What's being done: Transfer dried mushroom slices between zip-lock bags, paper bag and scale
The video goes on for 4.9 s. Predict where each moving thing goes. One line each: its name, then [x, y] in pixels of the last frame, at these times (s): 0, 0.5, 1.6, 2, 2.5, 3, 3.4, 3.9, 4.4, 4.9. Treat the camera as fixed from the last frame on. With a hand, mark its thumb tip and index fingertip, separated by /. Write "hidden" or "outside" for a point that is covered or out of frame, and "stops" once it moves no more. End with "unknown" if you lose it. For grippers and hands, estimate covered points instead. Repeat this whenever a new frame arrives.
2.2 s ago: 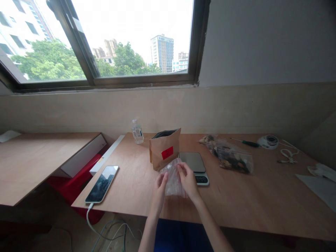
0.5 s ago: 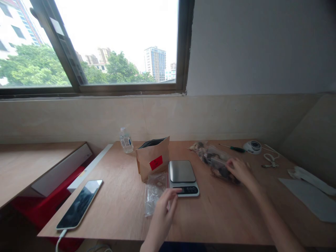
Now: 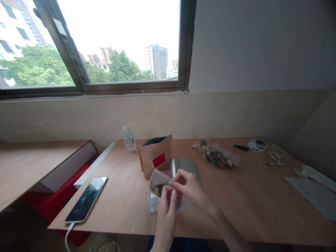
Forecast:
clear zip-lock bag of mushroom slices: [165, 188] [164, 194] [157, 177] [158, 177] [158, 179] [159, 182] stops
bunch of dried mushroom slices: hidden hidden hidden hidden [160, 175] [164, 161] [165, 130] [153, 141] [154, 140] hidden
left hand: [176, 189]/[179, 192] [164, 188]/[168, 193] [165, 184]/[156, 174] [162, 186]/[159, 175] [160, 185]/[160, 177] unknown
right hand: [169, 182]/[174, 185] [165, 194]/[165, 195] [170, 166]/[168, 166] [160, 178]/[154, 169] [163, 175]/[160, 175] [165, 162]/[164, 159] [166, 130]/[166, 125] [154, 142]/[150, 139] [156, 141]/[153, 140] [166, 176]/[162, 179]

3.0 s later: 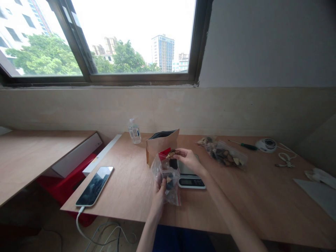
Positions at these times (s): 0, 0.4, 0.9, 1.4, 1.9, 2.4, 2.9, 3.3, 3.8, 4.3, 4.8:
clear zip-lock bag of mushroom slices: [165, 175] [165, 177] [166, 178] [166, 176] [166, 175] [167, 169] [168, 168] [166, 174] [165, 176] [164, 173] [164, 167]
bunch of dried mushroom slices: [171, 155] [174, 124] [160, 134] [161, 134] hidden hidden hidden hidden hidden hidden hidden
dark dried mushroom slice: hidden hidden hidden hidden hidden hidden [168, 165] [169, 127] [164, 134] hidden hidden
right hand: [172, 156]/[171, 153] [175, 124]/[174, 119] [162, 135]/[158, 132] [164, 135]/[160, 134] [172, 170]/[168, 172] [171, 174]/[167, 169] [173, 167]/[170, 167] [172, 130]/[171, 128] [169, 131]/[164, 133] [173, 134]/[167, 133] [170, 171]/[169, 169]

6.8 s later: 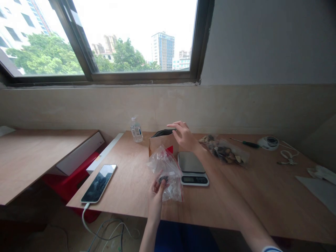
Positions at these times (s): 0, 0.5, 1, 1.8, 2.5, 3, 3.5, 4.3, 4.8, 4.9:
clear zip-lock bag of mushroom slices: [165, 169] [170, 171] [174, 175] [173, 174] [165, 174] [163, 175] [172, 175] [176, 190] [164, 190] [164, 190]
small dark dried mushroom slice: [163, 179] [166, 176] [165, 177] [165, 176] [178, 147] hidden hidden hidden hidden hidden
left hand: [164, 180]/[161, 170] [167, 180]/[165, 171] [167, 181]/[164, 172] [163, 180]/[161, 177] [157, 182]/[156, 182] [156, 184]/[154, 185] [166, 183]/[163, 183] [162, 177]/[166, 176] [160, 179]/[159, 171] [169, 188]/[169, 177]
right hand: [174, 132]/[167, 129] [171, 174]/[168, 174] [170, 178]/[166, 175] [170, 176]/[166, 174] [180, 146]/[179, 147] [169, 131]/[166, 131] [184, 162]/[174, 169] [181, 168]/[181, 170] [170, 177]/[171, 174] [172, 176]/[173, 171]

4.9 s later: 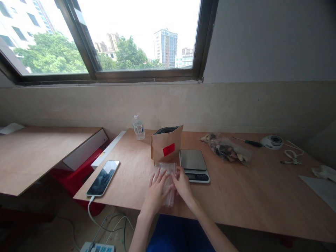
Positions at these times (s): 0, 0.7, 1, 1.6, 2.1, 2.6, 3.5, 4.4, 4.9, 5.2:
clear zip-lock bag of mushroom slices: [235, 152] [235, 151] [231, 151] [187, 183] [186, 183] [185, 185] [197, 187] [193, 180] [186, 177] [187, 177]
left hand: [170, 184]/[171, 174] [176, 180]/[173, 168] [180, 174]/[181, 164] [186, 178]/[183, 182] [182, 179]/[183, 182] [184, 183]/[184, 190] [190, 180]/[190, 188] [184, 174]/[184, 184] [182, 174]/[185, 184] [182, 172]/[186, 180]
right hand: [174, 173]/[175, 168] [226, 153]/[229, 149] [235, 147]/[234, 148] [199, 172]/[200, 169] [185, 183]/[183, 182] [188, 183]/[188, 189] [192, 179]/[192, 187] [187, 178]/[184, 180] [187, 171]/[186, 176] [185, 170]/[184, 177]

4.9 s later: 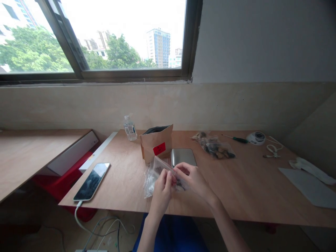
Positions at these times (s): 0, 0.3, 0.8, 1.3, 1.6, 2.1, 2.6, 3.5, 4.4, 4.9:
clear zip-lock bag of mushroom slices: [169, 174] [170, 174] [168, 176] [170, 178] [168, 177] [178, 162] [172, 164] [163, 167] [156, 170] [155, 171]
long brown dried mushroom slices: hidden hidden hidden hidden hidden hidden hidden [165, 167] [171, 142] [161, 122]
left hand: [170, 172]/[173, 182] [170, 170]/[175, 178] [168, 171]/[169, 179] [168, 173]/[167, 185] [169, 174]/[168, 186] [163, 179]/[170, 185] unknown
right hand: [175, 169]/[174, 174] [174, 168]/[172, 175] [171, 172]/[168, 180] [169, 175]/[169, 182] [171, 173]/[172, 177] [191, 149]/[189, 150] [181, 153]/[179, 150] [163, 160]/[163, 160] [167, 142]/[164, 137] [159, 123]/[157, 118]

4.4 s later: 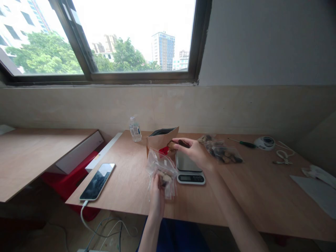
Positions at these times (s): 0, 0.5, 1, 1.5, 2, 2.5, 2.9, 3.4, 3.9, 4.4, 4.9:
clear zip-lock bag of mushroom slices: [162, 172] [160, 173] [161, 171] [162, 171] [165, 168] [165, 167] [162, 165] [161, 169] [158, 168] [158, 167] [161, 166]
long brown dried mushroom slices: [177, 145] [167, 124] [160, 133] [162, 130] [160, 131] hidden hidden hidden hidden hidden hidden
pale dried mushroom slices: [166, 178] [164, 179] [164, 178] [165, 177] [169, 174] [171, 174] [170, 170] [167, 169] [172, 148] [164, 129] hidden
left hand: [158, 173]/[160, 168] [156, 176]/[157, 171] [156, 175]/[157, 168] [160, 178]/[156, 166] [166, 181]/[158, 165] [167, 180]/[160, 166] [168, 179]/[160, 165] [165, 177]/[160, 168] [160, 176]/[157, 170] stops
right hand: [174, 145]/[171, 139] [166, 125]/[164, 120] [161, 135]/[157, 135] [158, 132]/[162, 128] [158, 134]/[163, 129] [162, 129]/[161, 127] [174, 161]/[171, 162] [166, 175]/[170, 174] [172, 153]/[170, 149] [164, 130]/[163, 132] [173, 137]/[168, 135]

